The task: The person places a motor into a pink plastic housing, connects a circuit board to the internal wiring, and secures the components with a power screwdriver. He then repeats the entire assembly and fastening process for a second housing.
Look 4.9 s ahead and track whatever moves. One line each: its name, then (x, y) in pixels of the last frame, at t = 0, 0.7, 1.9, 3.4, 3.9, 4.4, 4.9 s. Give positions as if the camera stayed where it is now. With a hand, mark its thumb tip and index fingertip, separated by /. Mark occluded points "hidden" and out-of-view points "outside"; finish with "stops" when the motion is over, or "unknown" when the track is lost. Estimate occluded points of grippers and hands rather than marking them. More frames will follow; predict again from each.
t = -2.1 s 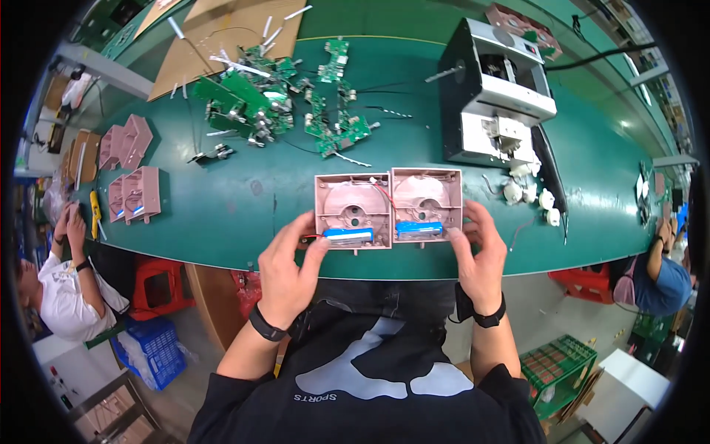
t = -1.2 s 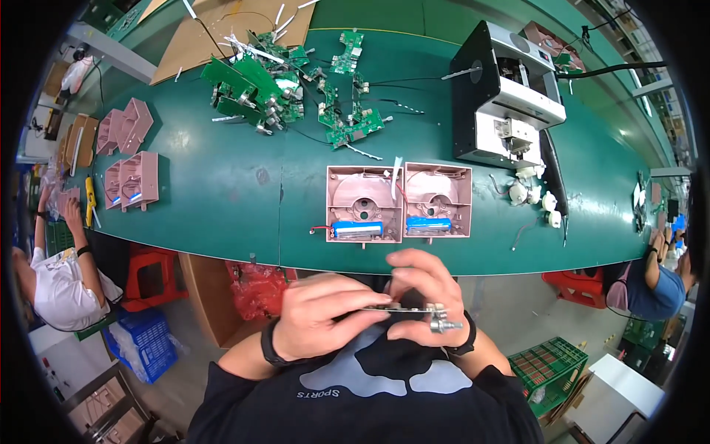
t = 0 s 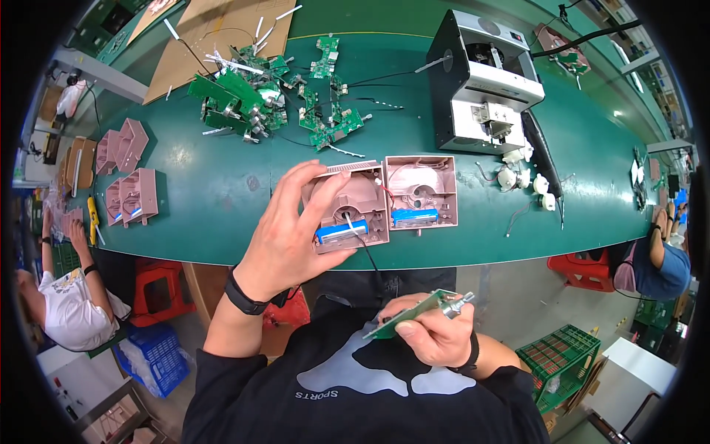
pink plastic housing with blue battery: (348, 206) (332, 220) (319, 239) (341, 211) (342, 211) (318, 193) (318, 193)
green circuit board with antenna wire: (413, 314) (364, 294) (336, 297) (346, 269) stops
left hand: (341, 245)/(349, 176) (326, 265)/(335, 241) (311, 280)/(318, 257) (330, 249)/(337, 226) (331, 249)/(336, 224) (322, 269)/(330, 231) (405, 235)/(435, 160)
right hand: (390, 324)/(395, 321) (350, 308)/(348, 286) (351, 288)/(347, 273) (421, 230)/(415, 210) (424, 230)/(423, 197) (452, 236)/(460, 191) (451, 242)/(450, 205)

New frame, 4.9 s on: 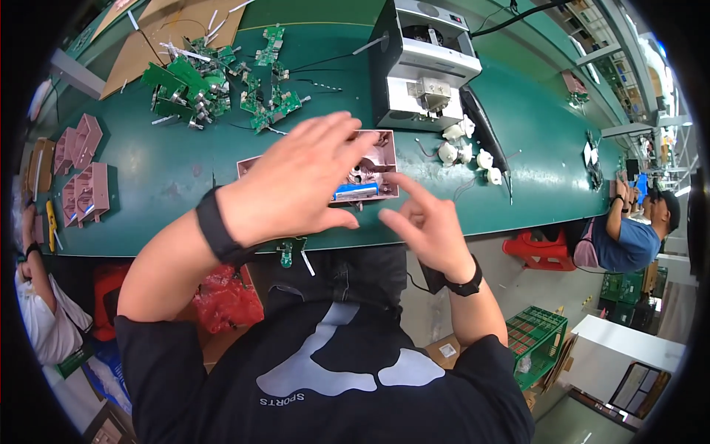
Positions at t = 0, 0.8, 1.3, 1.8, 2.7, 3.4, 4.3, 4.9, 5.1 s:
green circuit board with antenna wire: (251, 95) (251, 95) (251, 95) (251, 95) (251, 95) (251, 95) (327, 178) (433, 311) (424, 329)
right hand: (391, 215)/(389, 179) (375, 211)/(371, 185) (375, 209)/(379, 186) (405, 199)/(400, 187) (328, 359)/(277, 259) (361, 258)/(372, 263) (340, 190)/(352, 158) (413, 319)/(417, 294) (401, 339)/(405, 313)

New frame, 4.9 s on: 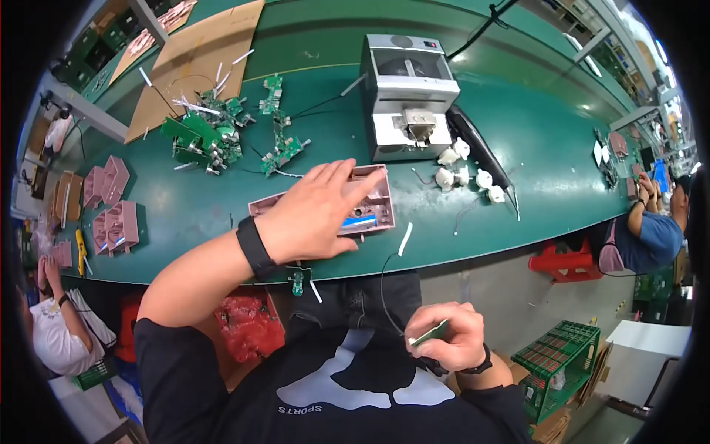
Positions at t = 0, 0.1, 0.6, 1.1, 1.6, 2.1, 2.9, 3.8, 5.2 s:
pink plastic housing with blue battery: (364, 201) (366, 192) (371, 203) (370, 207) (368, 205) (364, 204) (354, 199) (375, 216) (352, 200)
green circuit board with antenna wire: (430, 333) (421, 350) (396, 349) (398, 337) (399, 333) (403, 289) (386, 276) (371, 268) (355, 252)
small white geared motor: (484, 179) (484, 179) (484, 179) (484, 179) (484, 179) (484, 179) (484, 179) (484, 179) (509, 157)
left hand: (355, 227)/(383, 162) (347, 231)/(379, 168) (348, 235)/(399, 189) (343, 237)/(397, 197) (341, 241)/(396, 196) (333, 253)/(367, 208) (323, 250)/(353, 221) (352, 252)/(369, 234) (380, 296)/(401, 286)
right hand: (411, 341)/(414, 316) (398, 360)/(399, 334) (379, 366)/(375, 340) (381, 358)/(374, 329) (380, 353)/(375, 322) (386, 293)/(390, 277) (370, 277)/(379, 259) (374, 272)/(376, 265) (524, 163)/(504, 147)

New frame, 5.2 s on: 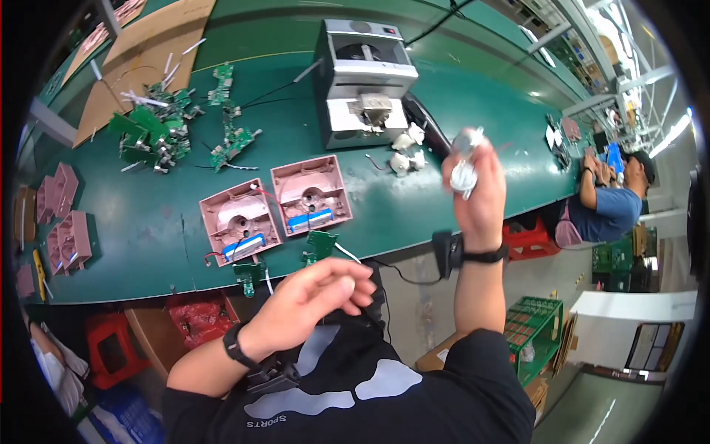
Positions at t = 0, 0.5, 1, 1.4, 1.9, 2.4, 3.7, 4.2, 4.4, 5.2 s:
green circuit board with antenna wire: (319, 245) (319, 245) (325, 239) (334, 232) (339, 232) (330, 243) (322, 256) stops
small white geared motor: (468, 142) (368, 264) (367, 212) (323, 200) (320, 195) (318, 198) hidden (312, 198) stops
small white geared motor: (463, 178) (341, 292) hidden hidden hidden hidden (288, 214) (327, 223) (318, 227) (251, 227)
left hand: (351, 286)/(369, 274) (343, 247)/(379, 256) (337, 282)/(328, 249) (327, 275)/(331, 245) (322, 275)/(328, 247) (322, 279)/(324, 259) (222, 264)/(210, 236) (270, 222)/(271, 207) (269, 220)/(270, 208) (212, 185)/(216, 158)
right hand: (483, 148)/(462, 133) (353, 283)/(361, 238) (363, 228)/(366, 202) (333, 209)/(324, 191) (328, 206)/(324, 189) (338, 208)/(322, 201) (305, 225)/(288, 200) (337, 238)/(335, 210) (328, 242)/(323, 215) (264, 237)/(245, 224)

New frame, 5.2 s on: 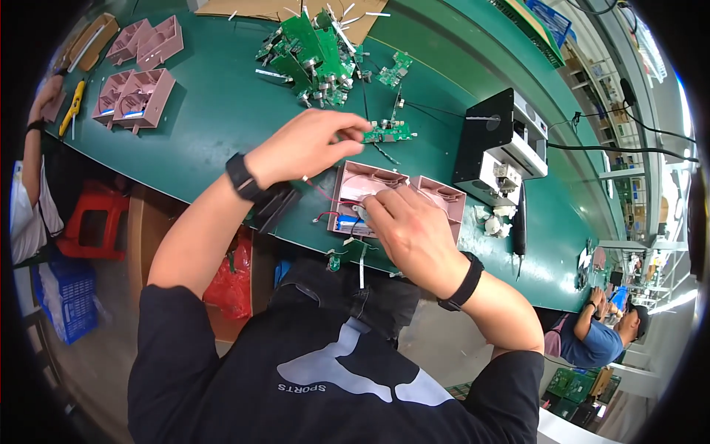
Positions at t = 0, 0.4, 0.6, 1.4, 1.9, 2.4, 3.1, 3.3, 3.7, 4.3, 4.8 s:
pink plastic housing with blue battery: (364, 198) (364, 198) (364, 198) (364, 198) (364, 198) (364, 198) (364, 170) (360, 170) (374, 173) stops
pink plastic housing with blue battery: (443, 203) (443, 203) (443, 203) (443, 203) (443, 203) (443, 203) (450, 189) (453, 195) (467, 199) stops
small white geared motor: (369, 209) (371, 208) (371, 206) (371, 204) (379, 213) (384, 180) stops
black power screwdriver: (519, 222) (519, 222) (519, 222) (519, 222) (519, 222) (519, 222) (519, 222) (519, 222) (519, 222) (521, 212) (570, 242)
left hand: (354, 150)/(369, 129) (330, 269)/(327, 247) (354, 269)/(354, 238) (344, 214)/(346, 173) (369, 203)/(377, 157) (332, 188)/(328, 137) (346, 164)/(339, 129) (341, 166)/(334, 127) (364, 115)/(365, 91) (336, 97)/(346, 90) (330, 145)/(339, 135)
right hand: (378, 225)/(372, 205) (395, 244)/(381, 217) (394, 248)/(376, 217) (389, 244)/(378, 213) (397, 250)/(388, 223) (453, 229)/(450, 230) (442, 208)/(441, 195) (442, 215)/(441, 203) (464, 242)/(468, 232) (521, 209)/(523, 205) (596, 232)/(588, 219)

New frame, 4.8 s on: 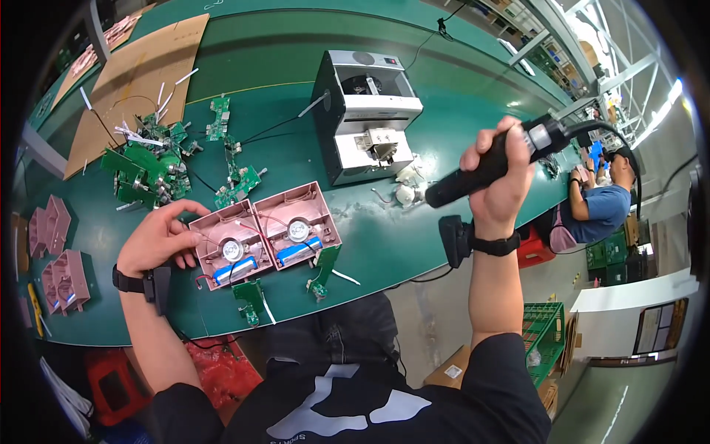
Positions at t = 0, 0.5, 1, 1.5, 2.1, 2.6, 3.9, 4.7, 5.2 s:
pink plastic housing with blue battery: (231, 245) (240, 250) (257, 246) (256, 246) (254, 246) (261, 247) (268, 246) (281, 245) (279, 247)
small white geared motor: (232, 251) (232, 251) (232, 251) (232, 251) (232, 251) (232, 251) (232, 251) (272, 253) (265, 254)
black power screwdriver: (494, 162) (467, 112) (428, 171) (408, 174) (424, 159) (463, 104) (474, 163) (351, 241) (301, 226)
left hand: (199, 237)/(205, 220) (207, 241)/(218, 219) (226, 230)/(236, 213) unknown
right hand: (516, 130)/(499, 121) (484, 66)/(461, 68) (440, 143)/(407, 126) (409, 150)/(389, 135) (401, 129)/(385, 119) (482, 58)/(456, 63) (536, 137)/(484, 113) (426, 245)/(362, 171) (295, 222)/(303, 177)

